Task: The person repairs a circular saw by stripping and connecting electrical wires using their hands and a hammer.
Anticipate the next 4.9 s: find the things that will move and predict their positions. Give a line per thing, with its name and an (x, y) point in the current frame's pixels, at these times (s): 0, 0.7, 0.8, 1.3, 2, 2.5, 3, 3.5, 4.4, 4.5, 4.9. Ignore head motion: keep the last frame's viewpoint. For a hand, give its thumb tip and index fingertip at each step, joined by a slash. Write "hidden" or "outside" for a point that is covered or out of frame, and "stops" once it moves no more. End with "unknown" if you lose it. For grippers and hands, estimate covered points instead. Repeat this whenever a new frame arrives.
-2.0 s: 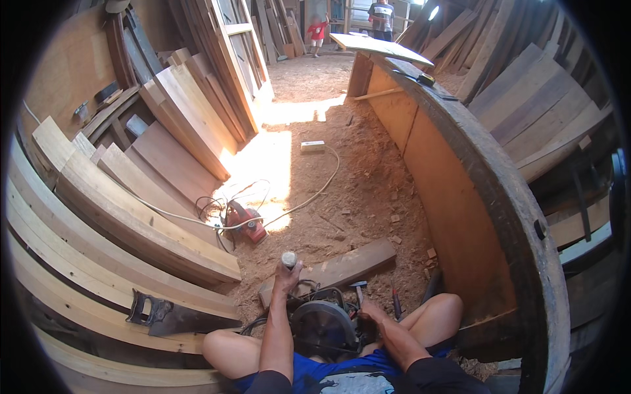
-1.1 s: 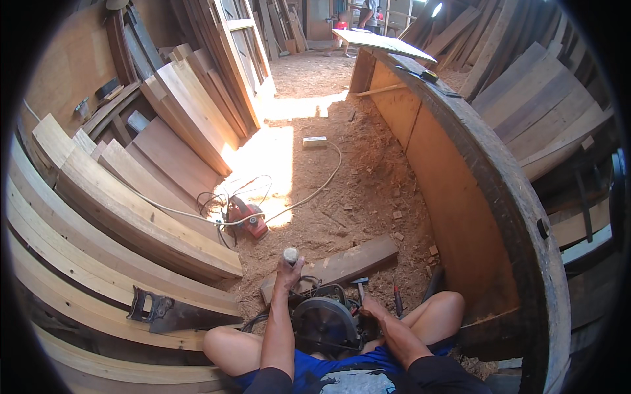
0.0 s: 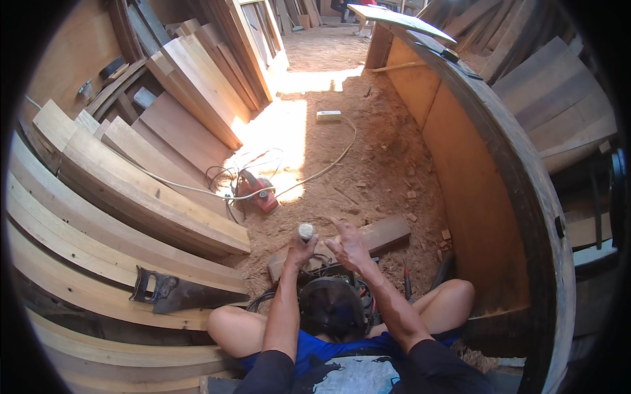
small hammer: (373, 280) (375, 296) stops
left hand: (316, 237)/(312, 234) (307, 259)/(302, 254) (308, 260)/(305, 256) (304, 259)/(305, 258) (305, 260)/(307, 257) (304, 260)/(308, 255) (294, 265)/(294, 266) (280, 273)/(277, 273) (286, 282)/(283, 277) (283, 280)/(280, 275) (284, 277)/(283, 271)
right hand: (329, 242)/(335, 220) (315, 232)/(315, 216) (316, 233)/(314, 218) (324, 230)/(323, 216) (319, 237)/(317, 222) (314, 237)/(316, 224) (315, 237)/(316, 224) stops

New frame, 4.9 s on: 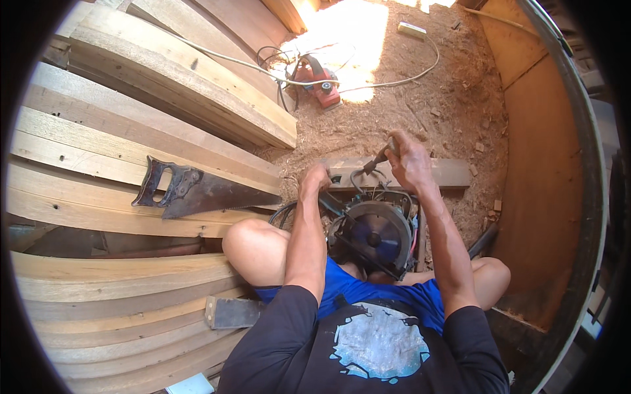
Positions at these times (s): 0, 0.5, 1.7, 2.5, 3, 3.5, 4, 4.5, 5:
wooden-handled chisel: (382, 156) (382, 155) (367, 149) (366, 149) (359, 147) (371, 169) (365, 168) (351, 174) (315, 165)
black saw power cable: (359, 173) (359, 173) (359, 173) (360, 171) (366, 163) (378, 167) (374, 167) (370, 166) (372, 163)
left hand: (325, 185)/(325, 178) (356, 169)/(357, 159) (368, 156)/(367, 150) (366, 159)/(366, 154) (357, 144)/(352, 138) (364, 176)/(368, 169) (364, 178)/(366, 169) (355, 181)/(353, 163) (363, 165)/(360, 162)
right hand: (390, 152)/(394, 138) (384, 152)/(389, 138) (393, 167)/(392, 159) (372, 175)/(370, 174) (382, 166)/(380, 165) (385, 164)/(381, 167) (377, 165)/(378, 161) (379, 162)/(380, 164) (398, 25)/(397, 31)

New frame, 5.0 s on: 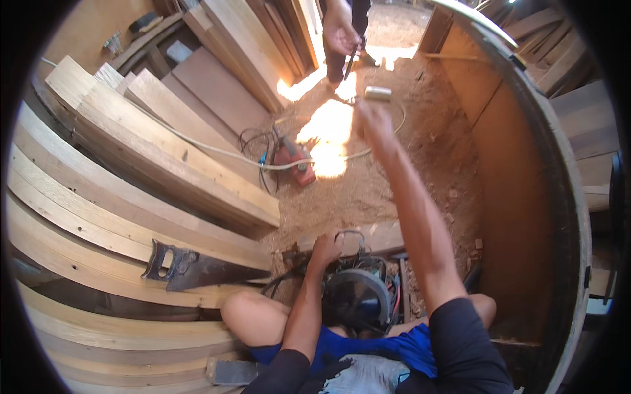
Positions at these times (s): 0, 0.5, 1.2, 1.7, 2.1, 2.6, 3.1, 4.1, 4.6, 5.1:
wooden-handled chisel: (294, 256) (294, 256) (294, 256) (294, 256) (294, 256) (294, 256) (294, 256) (294, 256) (294, 256) (297, 235)
thin dark metal blade: (350, 63) (356, 165) (357, 225) (353, 223) (385, 224) (367, 210) (303, 195) stops
black saw power cable: (351, 232) (353, 230) (346, 237) (345, 234) (354, 233) (352, 237) (350, 235) (349, 243) (348, 243) (342, 244)
left hand: (342, 236)/(340, 233) (341, 237)/(342, 241) (342, 241)/(347, 242) (338, 236)/(343, 237) (344, 235)/(346, 240) (342, 239)/(340, 239) (345, 238)/(346, 242) (340, 247)/(340, 242) (342, 247)/(339, 244) (289, 248)/(285, 237)
right hand: (355, 105)/(357, 109) (360, 171)/(355, 170) (350, 234)/(350, 240) (348, 233)/(348, 238) (381, 234)/(380, 237) (378, 219)/(374, 212) (355, 236)/(353, 231) (361, 241)/(358, 239) (351, 242)/(358, 238) (351, 241)/(358, 237)

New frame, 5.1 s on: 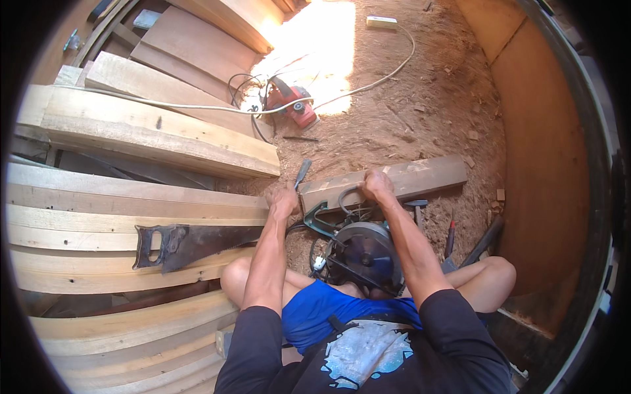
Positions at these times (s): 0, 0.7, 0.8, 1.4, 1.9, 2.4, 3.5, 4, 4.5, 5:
wooden-handled chisel: (294, 187) (292, 164) (289, 157) (350, 169) (333, 192) (330, 190) (374, 182) (360, 181) (356, 182) (354, 166)
black saw power cable: (348, 191) (350, 192) (347, 192) (351, 195) hidden hidden (353, 197) (342, 201) (363, 218) (363, 218)
left hand: (290, 199)/(286, 187) (289, 159)/(297, 143) (299, 159)/(303, 143) (346, 173)/(346, 167) (342, 191)/(342, 187) (346, 192)/(342, 178) (340, 191)/(343, 188) (342, 191)/(345, 185) (346, 187)/(343, 164) (368, 169)/(365, 161)
right hand: (358, 186)/(366, 181) (363, 184)/(362, 183) (361, 183)/(360, 181) (361, 186)/(360, 183) (371, 185)/(371, 180) (351, 191)/(354, 177) (390, 178)/(396, 157) (370, 180)/(372, 160) (359, 178)/(365, 162) (408, 175)/(414, 161)

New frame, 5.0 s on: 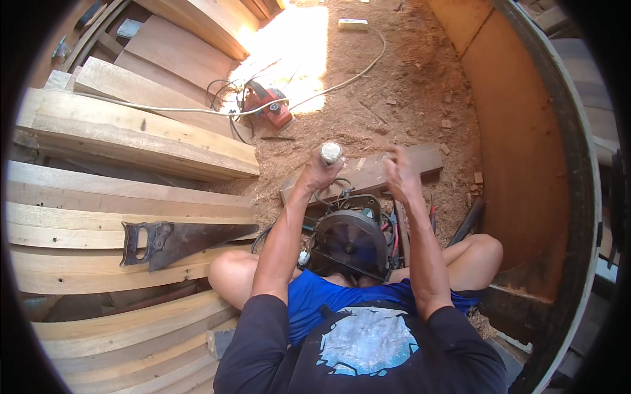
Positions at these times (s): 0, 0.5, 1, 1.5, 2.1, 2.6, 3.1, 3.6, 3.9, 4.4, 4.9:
wooden-handled chisel: (330, 156) (332, 159) (331, 163) (330, 166) (339, 174) (341, 176) (312, 168) (383, 217) (411, 198) (428, 195) (432, 201)
small hammer: (402, 227) (404, 202) (397, 155) (437, 172) (358, 172) (358, 168) (422, 175) (418, 196) (414, 199) stops
left hand: (345, 160)/(341, 152) (345, 161)/(342, 158) (343, 165)/(341, 161) (344, 168)/(340, 163) (348, 172)/(346, 164) (348, 175)/(346, 169) (326, 163)/(323, 157) (391, 220)/(398, 208) (391, 258)/(426, 218) (417, 369)/(468, 342) (414, 389)/(452, 363)
right hand: (383, 163)/(389, 150) (404, 218)/(410, 212) (401, 178)/(406, 151) (424, 197)/(433, 155) (377, 191)/(373, 168) (376, 188)/(380, 178) (417, 196)/(420, 185) (392, 182)/(378, 177) (398, 171)/(393, 168) (410, 189)/(418, 194) (403, 189)/(408, 183)

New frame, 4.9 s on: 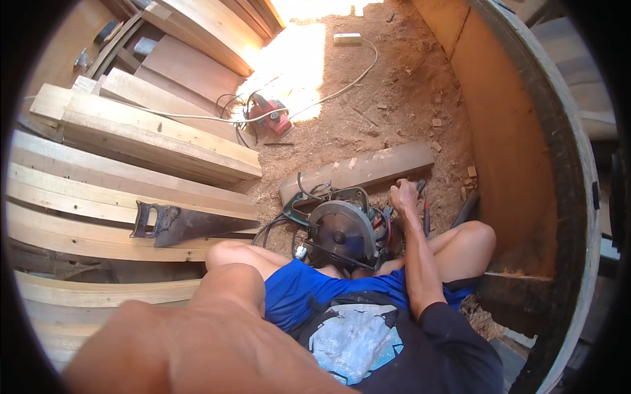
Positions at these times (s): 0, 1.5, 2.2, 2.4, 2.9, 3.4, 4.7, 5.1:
wooden-handled chisel: (417, 192) (402, 204) (402, 204) (402, 204) hidden hidden hidden hidden
green circular saw: (340, 231) (342, 237) (344, 236) (347, 231) (363, 228) (444, 250) (471, 223) (471, 223)
black saw power cable: (303, 187) (303, 190) (292, 192) (294, 185) (220, 209) (436, 227) (463, 253) (479, 280)
left hand: (327, 306)/(357, 268) (315, 200)/(320, 200) (308, 202)/(315, 201) (310, 194)/(317, 193) (287, 178)/(303, 163) (424, 225)/(429, 213) (438, 243)/(451, 238) (432, 238)/(457, 222)
right hand: (395, 187)/(400, 182) (359, 199)/(361, 206) (361, 195)/(361, 208) (374, 195)/(369, 202) (435, 192)/(414, 175) (491, 248)/(479, 231) (435, 274)/(444, 242) (454, 284)/(461, 264)

